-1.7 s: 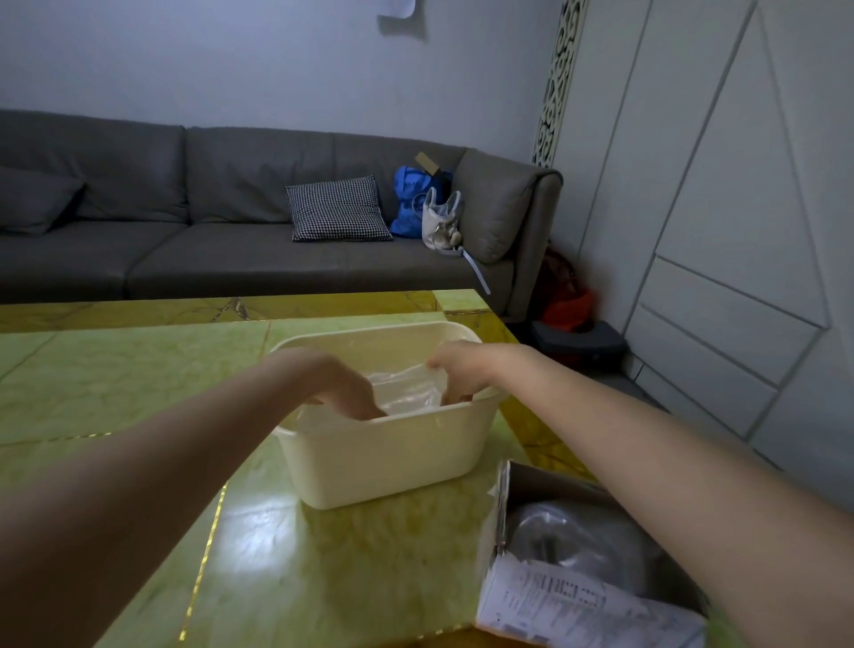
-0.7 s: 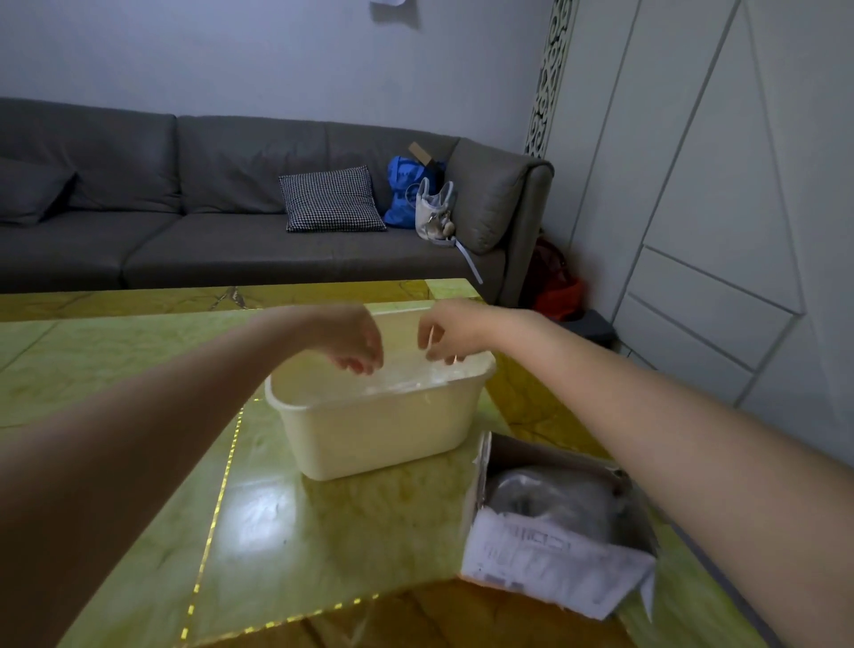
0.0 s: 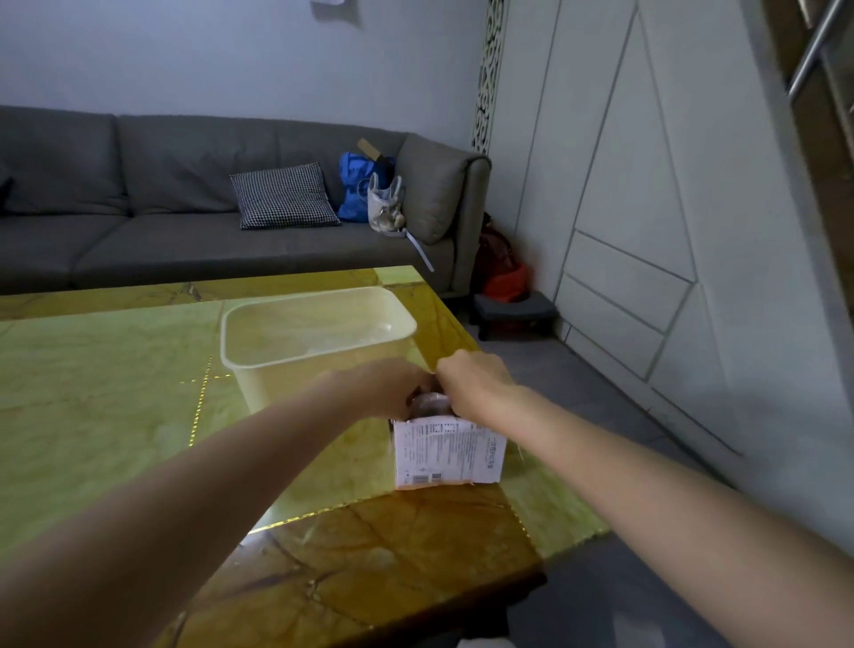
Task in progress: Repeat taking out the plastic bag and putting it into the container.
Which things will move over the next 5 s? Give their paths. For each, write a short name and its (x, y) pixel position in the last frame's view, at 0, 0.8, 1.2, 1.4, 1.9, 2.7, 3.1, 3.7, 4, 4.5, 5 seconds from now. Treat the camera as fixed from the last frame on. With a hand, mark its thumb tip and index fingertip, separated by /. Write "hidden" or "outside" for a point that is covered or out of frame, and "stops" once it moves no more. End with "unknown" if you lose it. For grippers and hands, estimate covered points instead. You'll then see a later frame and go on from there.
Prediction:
clear plastic bag: hidden (456, 392) (443, 371) (440, 323) (386, 328) (311, 289) (342, 334) (325, 343) (334, 333) stops
left hand: (422, 404)/(432, 393) (434, 400)/(429, 381) (434, 419)/(430, 408) (443, 395)/(438, 382) (370, 281)/(378, 287) (235, 225)/(230, 215) (310, 359)/(323, 331) (285, 363)/(307, 341) (317, 318)/(330, 312) (432, 398)/(437, 393) (431, 382)/(438, 361)
right hand: (447, 387)/(450, 389) (424, 397)/(427, 384) (422, 332)/(427, 323) (442, 243)/(451, 237) (450, 320)/(438, 290) (356, 266)/(354, 242) (380, 316)/(357, 303) (369, 343)/(378, 351) (381, 315)/(378, 323) (456, 393)/(457, 403) (443, 407)/(449, 375)

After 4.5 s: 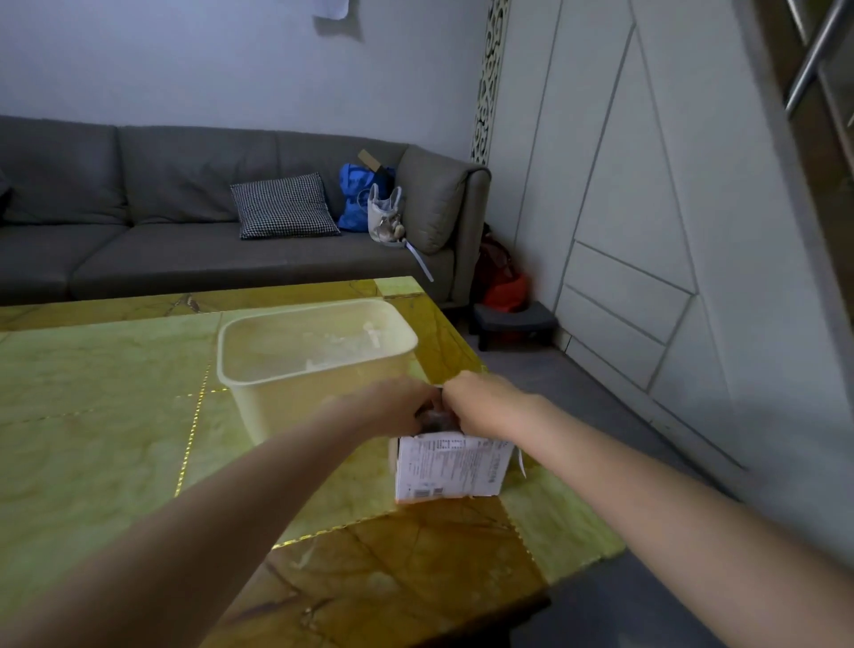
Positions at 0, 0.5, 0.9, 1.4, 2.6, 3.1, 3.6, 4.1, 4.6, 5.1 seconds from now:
clear plastic bag: hidden hidden (460, 413) (450, 328) (317, 329) (341, 355) (331, 361) (343, 352) stops
left hand: (433, 416)/(438, 410) (433, 399)/(440, 377) (438, 415)/(423, 402) (440, 362)/(438, 357) (311, 296)/(321, 278) unknown
right hand: (459, 411)/(459, 421) (445, 425)/(450, 391) (434, 402)/(440, 388) (470, 255)/(479, 248) (374, 310)/(361, 310) (348, 331)/(340, 333) (358, 355)/(359, 352) (454, 408)/(451, 414) (452, 421)/(457, 416) (452, 428)/(453, 423)

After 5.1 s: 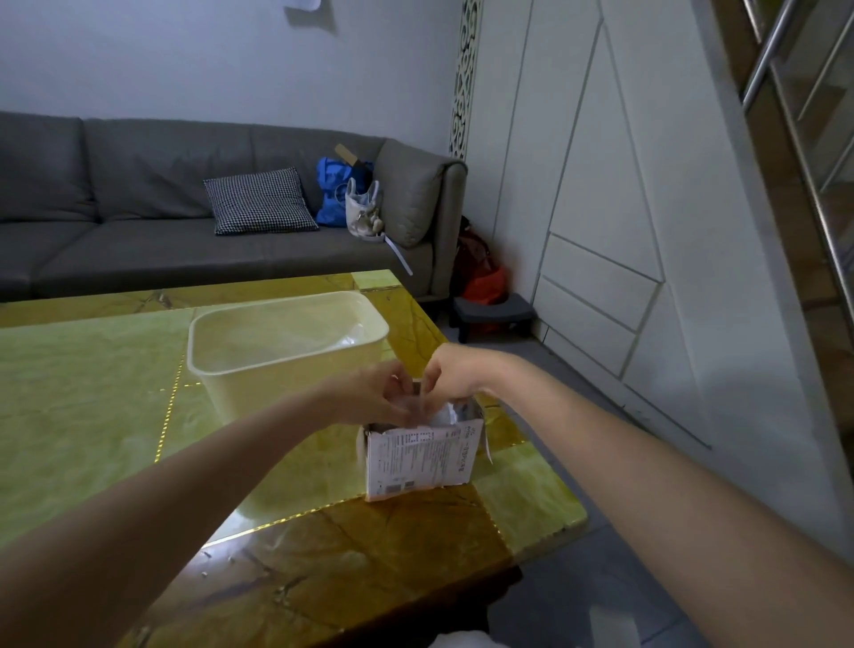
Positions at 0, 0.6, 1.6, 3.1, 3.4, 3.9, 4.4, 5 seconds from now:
clear plastic bag: (427, 408) (426, 340) (378, 284) (287, 337) (285, 337) (263, 342) stops
left hand: (420, 424)/(415, 395) (429, 353)/(418, 336) (303, 261)/(305, 287) (301, 354)/(301, 353) (277, 361)/(276, 361) (399, 369)/(407, 369) (397, 394)/(395, 396) (402, 424)/(411, 383)
right hand: (420, 411)/(421, 406) (434, 272)/(449, 264) (450, 248)/(450, 253) (324, 353)/(327, 353) (329, 355)/(335, 350) (416, 378)/(426, 381) (418, 408)/(427, 401) (415, 400)/(414, 380)

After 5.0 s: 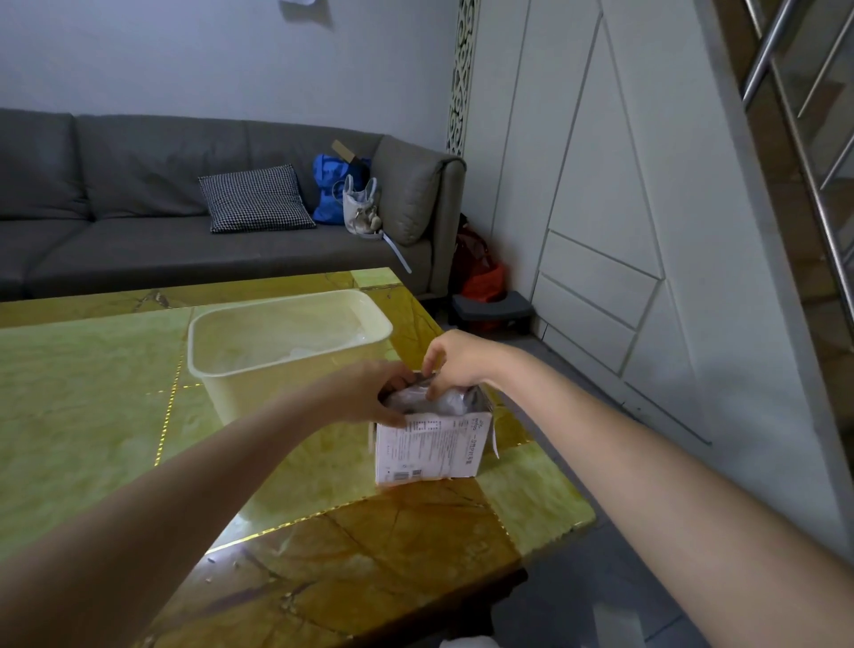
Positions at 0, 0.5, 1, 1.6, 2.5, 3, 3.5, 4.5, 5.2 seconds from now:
clear plastic bag: (430, 398) (429, 385) (427, 296) (362, 307) (309, 325) (310, 348) (306, 345) (300, 356) (302, 345)
left hand: (408, 424)/(416, 383) (408, 419)/(412, 383) (425, 334)/(428, 333) (358, 225)/(352, 230) (297, 353)/(315, 328) (284, 361)/(300, 353) (319, 323)/(314, 362) (260, 375)/(273, 360) (414, 395)/(412, 384)
right hand: (421, 400)/(420, 379) (408, 366)/(415, 352) (447, 226)/(460, 223) (401, 256)/(404, 232) (354, 295)/(342, 283) (341, 344)/(350, 348) (309, 324)/(325, 356) (336, 356)/(311, 340) (397, 401)/(402, 398)

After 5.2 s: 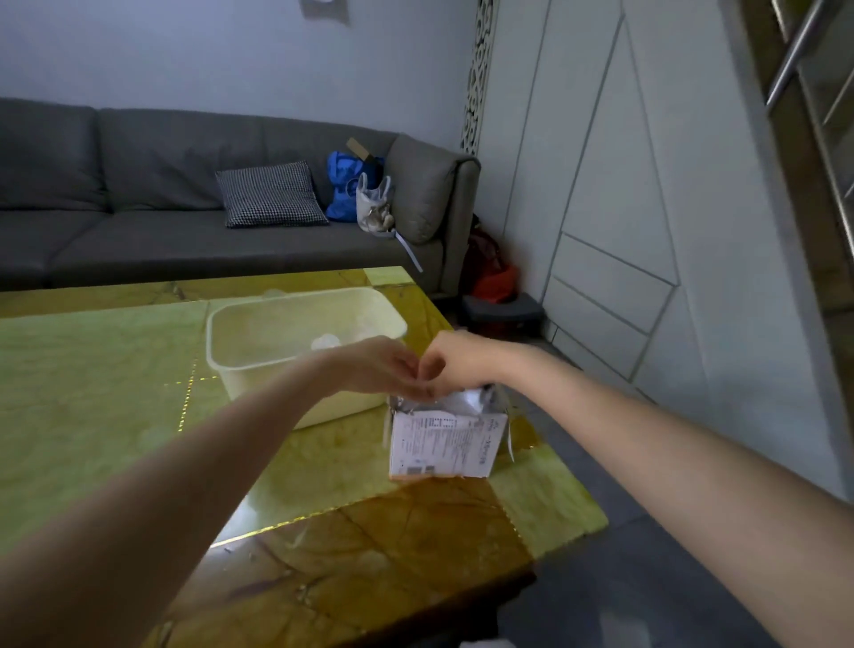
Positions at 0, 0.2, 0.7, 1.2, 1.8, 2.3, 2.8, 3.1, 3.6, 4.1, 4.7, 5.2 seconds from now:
clear plastic bag: (447, 398) (450, 374) (460, 305) (436, 291) (328, 265) (322, 318) (313, 338) (303, 340) stops
clear plastic bag: hidden hidden hidden hidden hidden hidden hidden hidden hidden hidden (459, 383) (463, 310)
left hand: (432, 394)/(428, 383) (415, 407)/(419, 396) (427, 317)/(433, 319) (318, 243)/(305, 247) (289, 258)/(286, 274) (304, 355)/(317, 327) (295, 370)/(313, 355) (308, 347)/(321, 335) (412, 378)/(417, 376) (424, 384)/(424, 382) (429, 415)/(432, 385) (424, 322)/(430, 329)
right hand: (414, 399)/(418, 396) (416, 334)/(424, 342) (456, 226)/(456, 235) (479, 226)/(475, 232) (382, 198)/(386, 205) (365, 283)/(363, 287) (348, 354)/(349, 350) (334, 348)/(343, 333) (438, 389)/(456, 387) (440, 403)/(452, 385) (417, 361)/(425, 357) (437, 233)/(449, 228)

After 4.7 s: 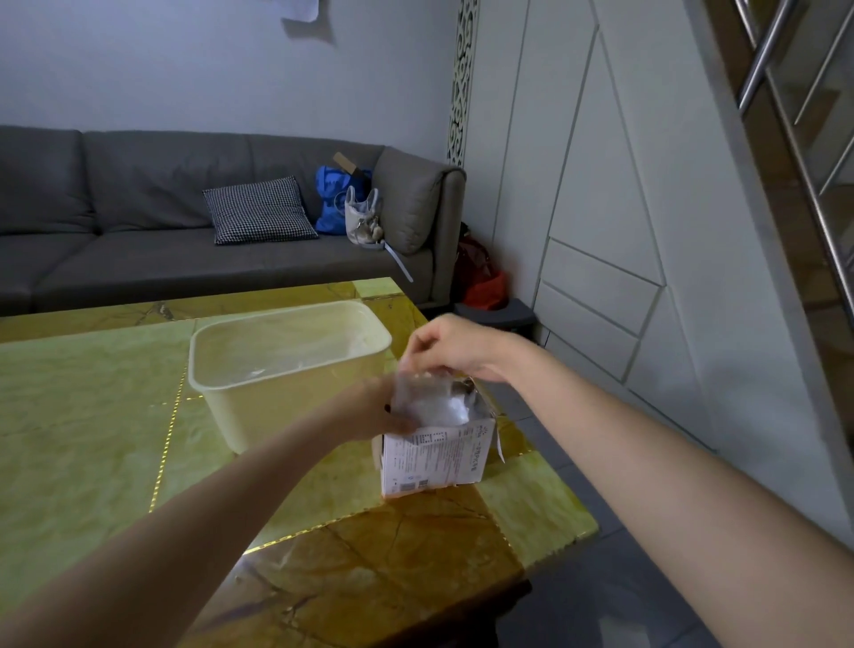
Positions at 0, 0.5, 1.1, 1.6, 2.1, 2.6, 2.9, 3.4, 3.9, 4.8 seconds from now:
clear plastic bag: (427, 398) (423, 325) (371, 330) (322, 277) (298, 331) (325, 330) (294, 359) stops
left hand: (414, 427)/(417, 396) (404, 335)/(411, 341) (384, 325)/(388, 320) (272, 289)/(279, 294) (305, 352)/(311, 344) (347, 335)/(352, 330) (374, 334)/(373, 326) (420, 385)/(420, 373) (414, 396)/(417, 394) (425, 418)/(421, 409)
right hand: (399, 374)/(407, 370) (413, 247)/(423, 242) (393, 291)/(388, 262) (425, 257)/(404, 255) (346, 328)/(330, 318) (351, 325)/(344, 329) (378, 329)/(372, 336) (430, 364)/(423, 369) (441, 402)/(443, 399) (402, 408)/(425, 404)

